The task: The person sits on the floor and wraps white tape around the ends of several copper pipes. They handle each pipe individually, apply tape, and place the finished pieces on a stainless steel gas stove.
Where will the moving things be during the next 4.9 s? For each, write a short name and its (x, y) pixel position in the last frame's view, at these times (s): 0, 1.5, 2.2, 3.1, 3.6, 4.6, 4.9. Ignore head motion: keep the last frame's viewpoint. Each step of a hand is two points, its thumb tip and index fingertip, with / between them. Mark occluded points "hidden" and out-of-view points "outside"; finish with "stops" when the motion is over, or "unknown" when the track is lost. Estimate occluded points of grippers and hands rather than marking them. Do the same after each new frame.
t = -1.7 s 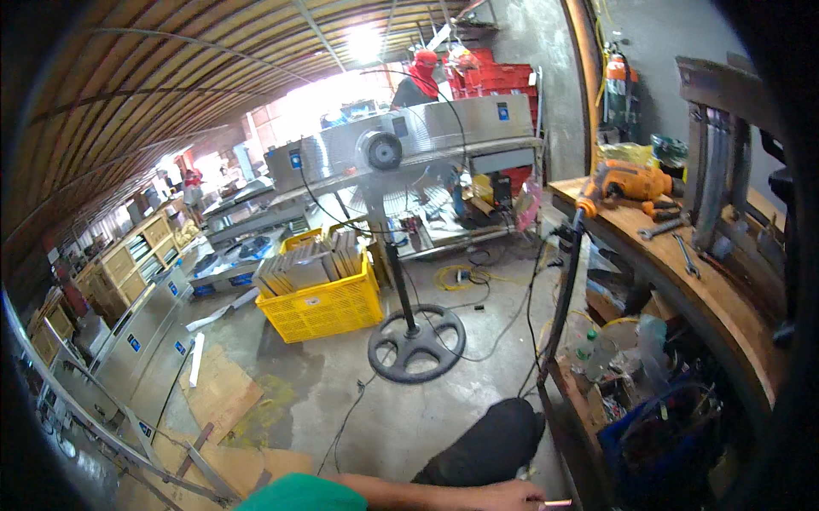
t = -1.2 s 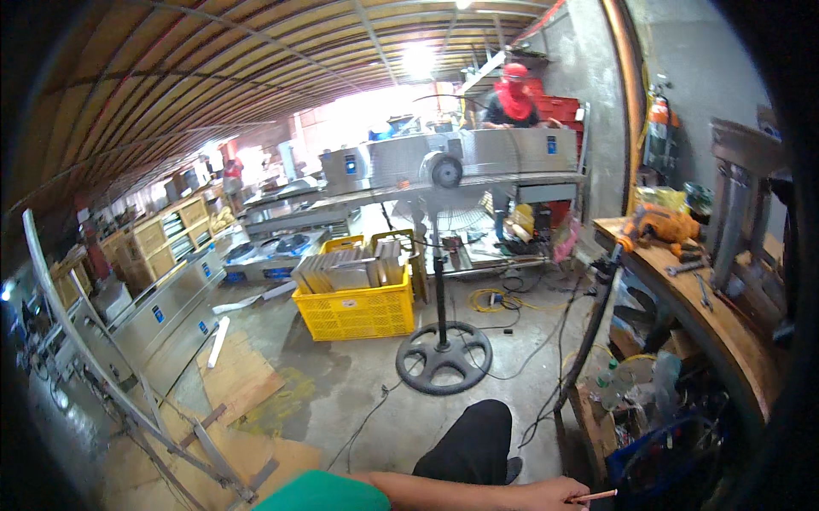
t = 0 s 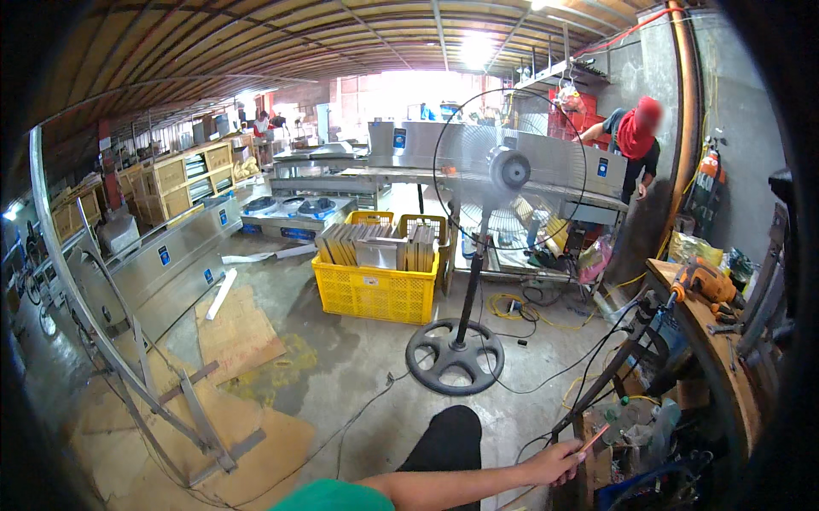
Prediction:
copper pipe: (577, 452) (532, 375) (536, 384) (536, 376) (540, 396) (531, 405) (534, 411)
roll of white tape: hidden (561, 383) (574, 396) (573, 404) (563, 420) (568, 414) (576, 408)
left hand: (585, 452)/(581, 462) (554, 385)/(553, 375) (558, 393)/(560, 390) (558, 388)/(556, 391) (559, 405)/(559, 404) (555, 402)/(547, 412) (559, 416)/(554, 422)
right hand: outside (558, 400)/(565, 376) (565, 400)/(580, 378) (564, 409)/(565, 395) (565, 403)/(550, 409) (571, 400)/(560, 406) (586, 393)/(574, 394)

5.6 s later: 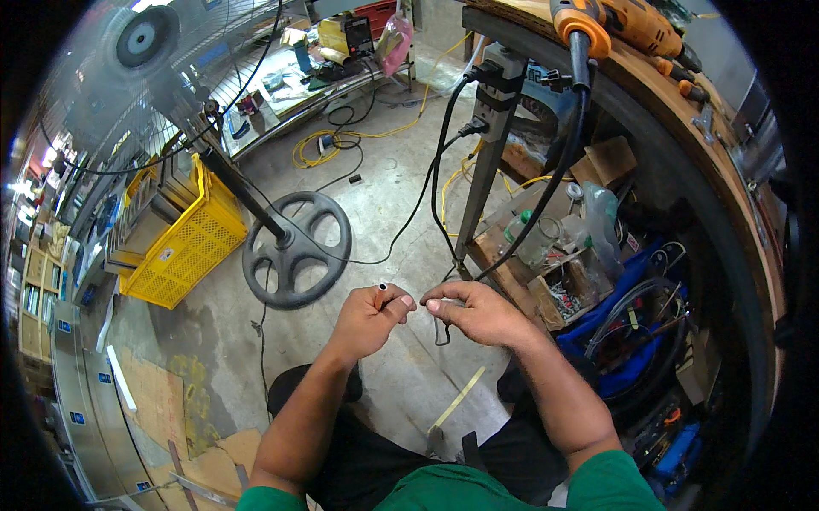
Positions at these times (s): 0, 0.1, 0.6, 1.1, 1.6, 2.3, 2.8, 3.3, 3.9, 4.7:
copper pipe: (379, 299) (383, 300) (413, 315) (388, 304) (394, 338) (417, 299) (414, 296) (390, 350) (406, 320) (404, 312)
roll of white tape: (449, 307) (448, 309) (445, 305) (447, 293) (448, 278) (449, 267) (445, 273) (443, 276) stops
left hand: (410, 301)/(411, 309) (413, 304)/(411, 315) (446, 327)/(432, 314) (421, 309)/(415, 312) (410, 289)/(422, 297) (426, 302)/(428, 271) (423, 294)/(423, 272) (406, 297)/(426, 289) (416, 299)/(426, 296) (414, 295)/(416, 291)
right hand: (428, 309)/(426, 306) (425, 311)/(423, 304) (460, 259)/(430, 279) (425, 308)/(427, 310) (429, 292)/(428, 278) (437, 279)/(435, 267) (432, 285)/(431, 274) (430, 296)/(422, 275) stops

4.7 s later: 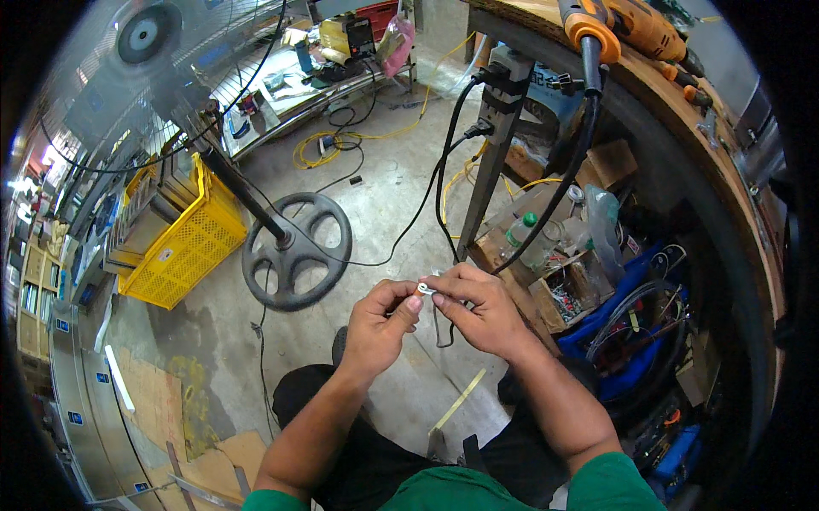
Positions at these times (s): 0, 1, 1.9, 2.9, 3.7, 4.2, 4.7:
copper pipe: (408, 314) (399, 359) (405, 363) (403, 365) stops
left hand: (418, 297)/(420, 293) (429, 307)/(428, 311) (419, 297)/(430, 307) (423, 297)/(432, 310) (418, 300)/(430, 317) stops
right hand: (437, 301)/(427, 282) (436, 303)/(432, 291) (440, 297)/(438, 292) (444, 301)/(442, 296) (440, 308)/(439, 302) stops

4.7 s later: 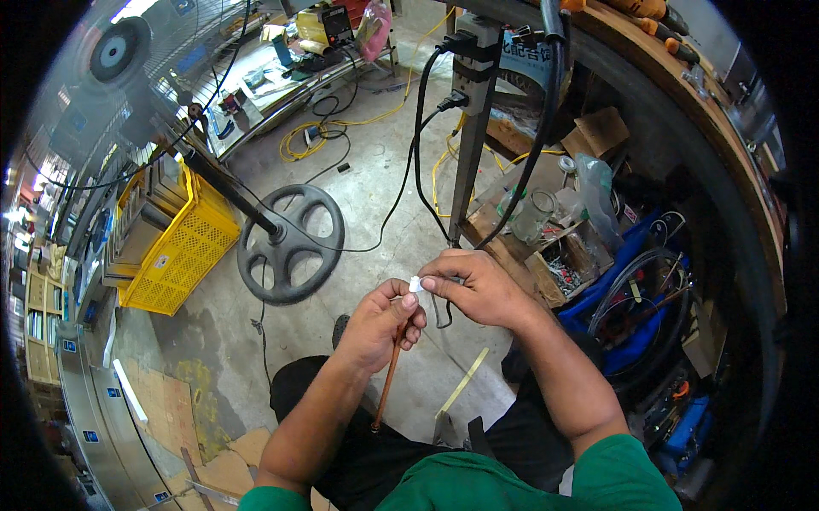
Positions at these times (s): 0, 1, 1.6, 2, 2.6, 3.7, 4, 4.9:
copper pipe: (395, 354) (414, 355) (388, 342) (383, 349) (380, 331) (382, 352) (378, 338) (383, 324)
left hand: (406, 290)/(416, 297) (424, 273)/(442, 301) (406, 267)/(415, 276) (389, 274)/(405, 289) (401, 278)/(405, 282) (403, 280)/(409, 287) (396, 271)/(404, 279) (398, 271)/(411, 284)
right hand: (427, 286)/(423, 280) (438, 270)/(437, 275) (414, 258)/(416, 262) (402, 267)/(404, 266) (406, 268)/(407, 269) (413, 272)/(409, 269) (408, 270)/(404, 263) (410, 278)/(402, 268)

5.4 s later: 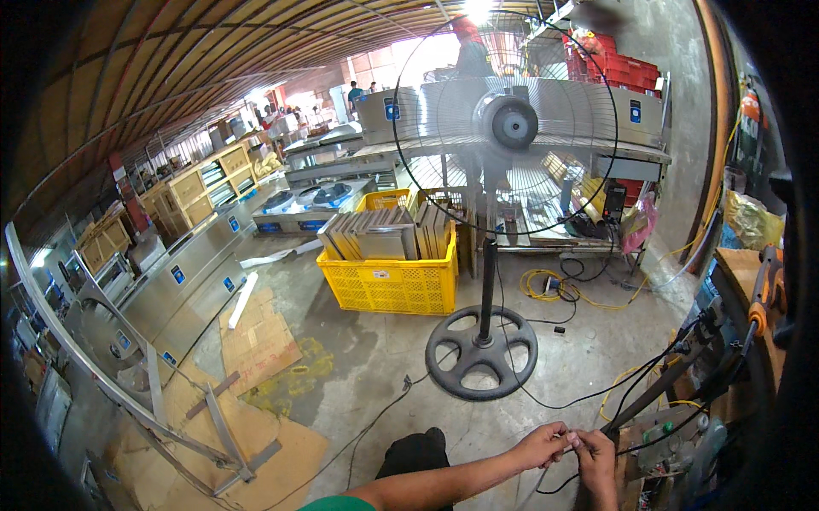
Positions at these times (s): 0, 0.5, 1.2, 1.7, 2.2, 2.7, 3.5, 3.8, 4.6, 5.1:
copper pipe: (537, 456) (537, 459) (535, 460) (533, 459) (532, 459) (495, 443) (500, 477) (444, 458) (470, 491) outside
left hand: (575, 433)/(570, 445) (570, 434)/(566, 448) (570, 432)/(567, 448) (572, 436)/(564, 447) (573, 440)/(566, 446) (545, 390)/(540, 403) (520, 411)/(526, 410) (489, 388)/(501, 388) (512, 422)/(520, 421) (594, 449)/(620, 464)
right hand: (573, 443)/(574, 434) (571, 445)/(572, 443) (570, 447)/(569, 453) (568, 447)/(568, 450) (569, 445)/(568, 451) (541, 485)/(542, 475) unknown

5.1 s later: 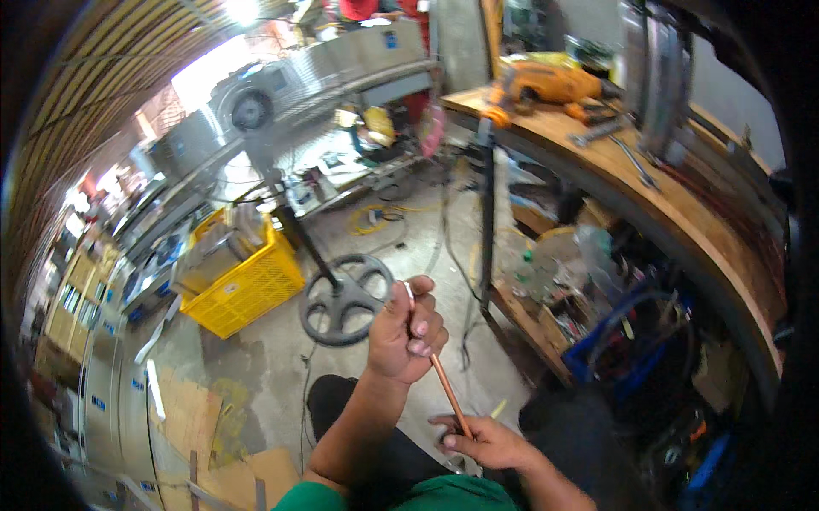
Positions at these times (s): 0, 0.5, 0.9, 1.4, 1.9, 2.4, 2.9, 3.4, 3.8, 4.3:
copper pipe: (439, 368) (453, 367) (492, 346) (456, 340) (432, 366) (447, 376) (449, 422) (525, 474) (678, 438) (726, 391)
left hand: (393, 285)/(430, 285) (411, 353)/(426, 349) (490, 429)/(491, 426) (477, 401)/(482, 399) (384, 307)/(396, 316) (410, 361)/(407, 331) (399, 421)/(392, 402) (382, 474)/(353, 471) (390, 483)/(350, 464) (384, 394)/(384, 382)
right hand: (450, 436)/(440, 425) (472, 412)/(473, 405) (482, 391)/(474, 396) (475, 403)/(471, 389) (467, 427)/(462, 414) (451, 387)/(433, 389) (458, 428)/(437, 442) (482, 507)/(465, 480) (540, 499)/(516, 463) (702, 399)/(703, 356)

